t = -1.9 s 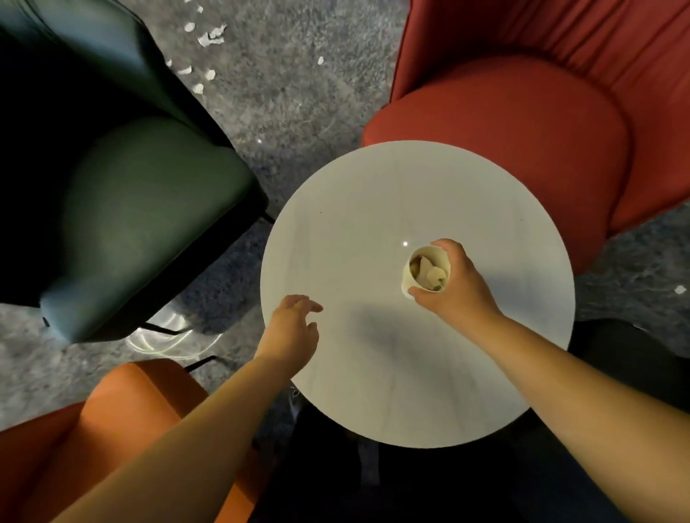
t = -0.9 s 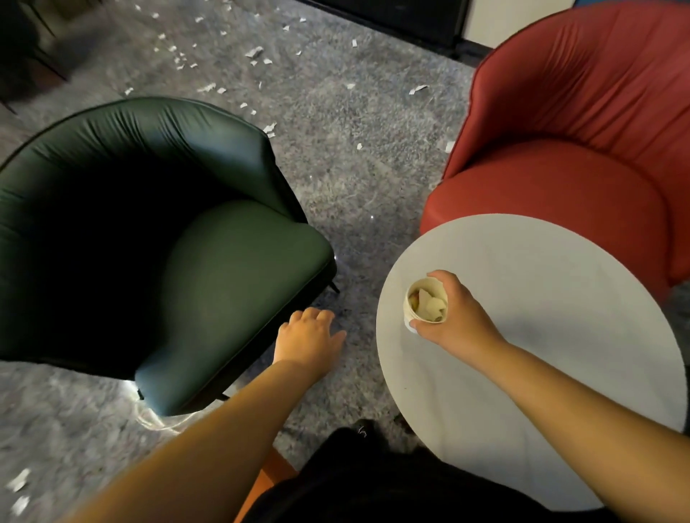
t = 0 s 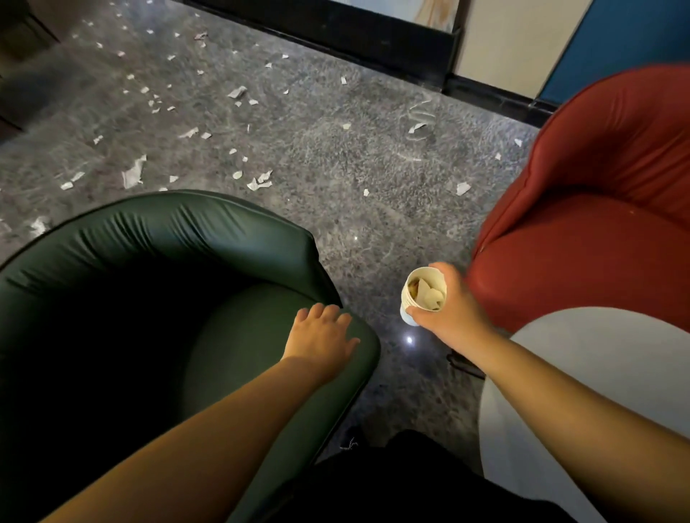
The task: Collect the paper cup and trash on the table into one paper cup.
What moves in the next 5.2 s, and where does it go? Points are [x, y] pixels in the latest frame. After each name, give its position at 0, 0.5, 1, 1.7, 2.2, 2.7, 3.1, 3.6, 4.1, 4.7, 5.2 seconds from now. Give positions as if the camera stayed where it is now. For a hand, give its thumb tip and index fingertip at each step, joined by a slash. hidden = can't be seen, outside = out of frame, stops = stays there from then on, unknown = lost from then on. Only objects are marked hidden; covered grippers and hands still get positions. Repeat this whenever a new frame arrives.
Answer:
white paper cup stack with scraps inside: [424, 293] [389, 200] [409, 112] [321, 71] [244, 31] [174, 5] [129, 15] outside outside outside outside
left hand: [357, 335]/[347, 314] [347, 238]/[339, 226] [362, 161]/[347, 161] [273, 125]/[260, 128] [212, 91]/[202, 97] [150, 61]/[140, 70] [108, 62]/[99, 71] [40, 42]/[32, 47] [16, 16]/[8, 19] outside outside
right hand: [408, 310]/[424, 272] [376, 217]/[385, 181] [403, 125]/[403, 98] [319, 83]/[313, 62] [245, 47]/[232, 20] [177, 19]/outside [130, 24]/[117, 7] [54, 7]/outside outside outside outside

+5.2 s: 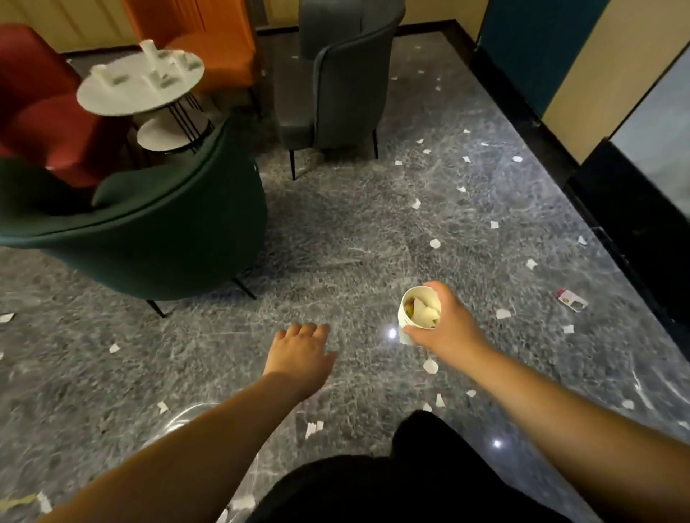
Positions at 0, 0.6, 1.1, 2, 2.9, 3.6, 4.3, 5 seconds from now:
white paper cup stack with scraps inside: [419, 311] [376, 146] [322, 91] [269, 22] [200, 20] [158, 22] [154, 42] [142, 43]
white paper cup: [154, 80] [154, 80] [154, 80] [154, 80] [154, 80] [154, 80] [155, 78] [85, 55]
left hand: [336, 348]/[326, 321] [324, 179]/[315, 173] [288, 115]/[280, 112] [250, 51]/[241, 52] [181, 50]/[172, 52] [145, 50]/[136, 56] [157, 75]/[146, 70] [90, 52]/[73, 47]
right hand: [401, 328]/[418, 288] [368, 158]/[373, 134] [316, 101]/[319, 81] [267, 29]/[264, 14] [198, 25]/[194, 14] [160, 28]/[151, 19] [152, 48]/[150, 40] [139, 52]/[140, 37]

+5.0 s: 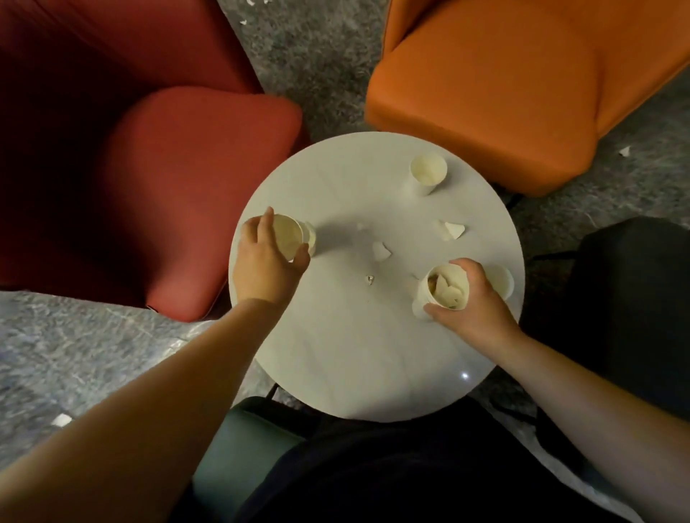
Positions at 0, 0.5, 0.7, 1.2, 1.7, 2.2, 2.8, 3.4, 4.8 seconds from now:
white paper cup stack with scraps inside: [443, 289] [467, 304] [473, 300] [472, 307] [479, 317] [481, 319] [485, 322] [503, 337] [483, 276]
white paper cup: [286, 237] [318, 260] [325, 262] [416, 161] [423, 174] [463, 156] [462, 195] [507, 258] hidden
white paper cup: [306, 238] [325, 260] [335, 257] [417, 166] [439, 175] hidden hidden hidden hidden
white paper cup: [427, 173] [427, 173] [427, 173] [427, 173] [427, 173] [427, 173] [474, 188] [507, 277] hidden
left hand: [302, 246]/[266, 209] [312, 261]/[304, 231] [308, 250]/[313, 240] [396, 151]/[397, 148] [411, 162]/[405, 161] [446, 149]/[443, 143] [453, 182]/[455, 174] [488, 234]/[484, 247] [367, 289]/[360, 275]
right hand: [422, 310]/[446, 265] [443, 321]/[471, 279] [446, 318]/[473, 274] [453, 326]/[472, 282] [460, 333]/[477, 291] [463, 338]/[479, 293] [467, 340]/[480, 297] [484, 353]/[497, 311] [464, 294]/[482, 251]

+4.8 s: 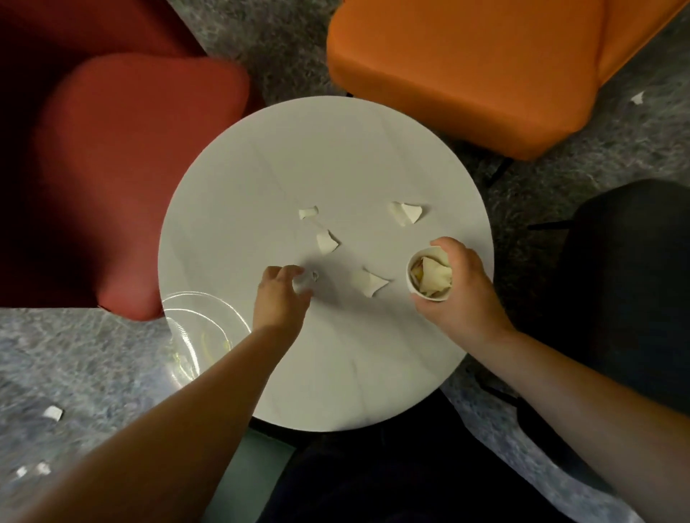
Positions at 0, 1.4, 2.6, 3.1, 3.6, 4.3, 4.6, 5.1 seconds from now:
white paper cup stack with scraps inside: [431, 274] [423, 264] [426, 258] [424, 259] [423, 259] [425, 259] [427, 257] [432, 257]
large white paper scrap: [370, 283] [370, 283] [425, 263] hidden hidden hidden hidden hidden
angular white paper scrap: [327, 243] [327, 243] [327, 243] [356, 231] [398, 215] hidden hidden hidden
left hand: [309, 288]/[302, 271] [355, 265]/[351, 253] [325, 231]/[329, 220] [331, 245]/[325, 228] [390, 224]/[388, 216] [311, 213]/[308, 199] [321, 218]/[322, 211] [399, 213]/[405, 209]
right hand: [410, 295]/[431, 244] [402, 289]/[422, 231] [402, 285]/[432, 230] [401, 287]/[430, 232] [397, 284]/[425, 232] [400, 286]/[430, 232] [402, 284]/[433, 231] [406, 284]/[437, 231]

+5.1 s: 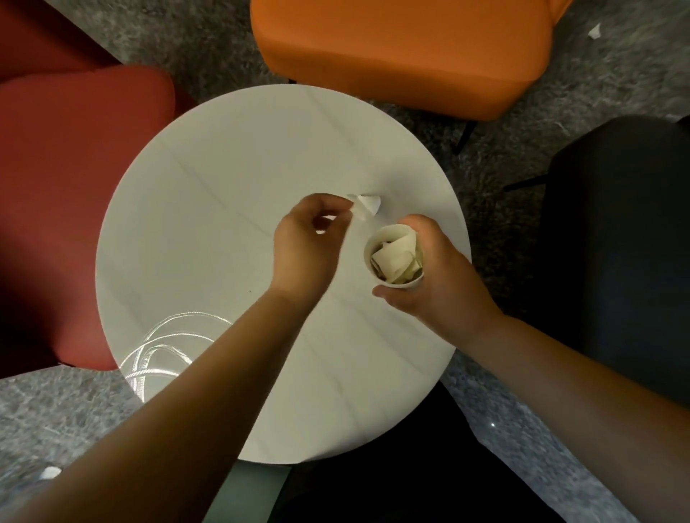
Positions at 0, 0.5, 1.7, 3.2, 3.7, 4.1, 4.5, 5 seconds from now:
white paper cup stack with scraps inside: [394, 256] [406, 256] [309, 298] outside outside outside outside outside
folded white paper scrap: [365, 205] [368, 209] [313, 306] hidden hidden hidden hidden hidden
left hand: [347, 212]/[353, 206] [367, 216]/[375, 193] [316, 317]/[279, 235] outside outside outside outside outside
right hand: [370, 292]/[394, 224] [381, 289]/[406, 223] [289, 340]/[295, 255] outside outside outside outside outside

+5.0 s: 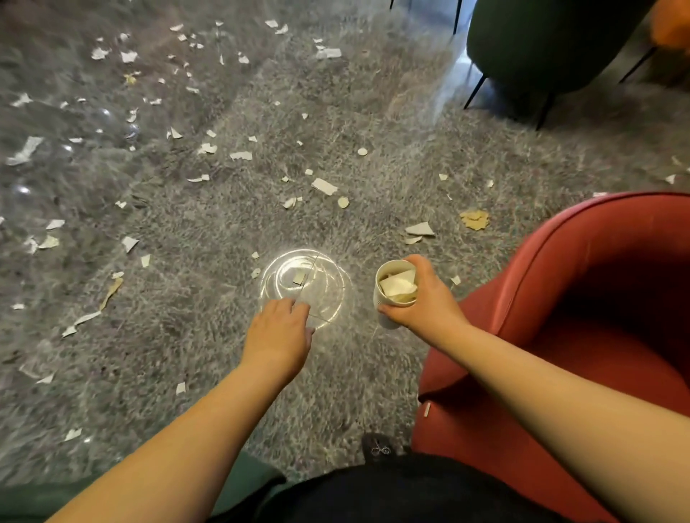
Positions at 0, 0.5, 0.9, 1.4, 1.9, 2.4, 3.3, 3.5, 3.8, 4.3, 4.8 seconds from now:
white paper cup stack with scraps inside: [396, 287] [399, 207] [429, 147] [521, 102] [610, 63] [681, 23] outside outside outside outside outside
left hand: [313, 323]/[305, 306] [331, 241]/[325, 226] [354, 169]/[353, 160] [450, 109]/[447, 105] [527, 62]/[523, 63] [601, 22]/[600, 25] outside outside outside outside outside
right hand: [378, 306]/[399, 264] [380, 222]/[404, 188] [409, 154]/[441, 132] [502, 104]/[534, 93] [590, 64]/[626, 55] [661, 22]/outside outside outside outside outside outside

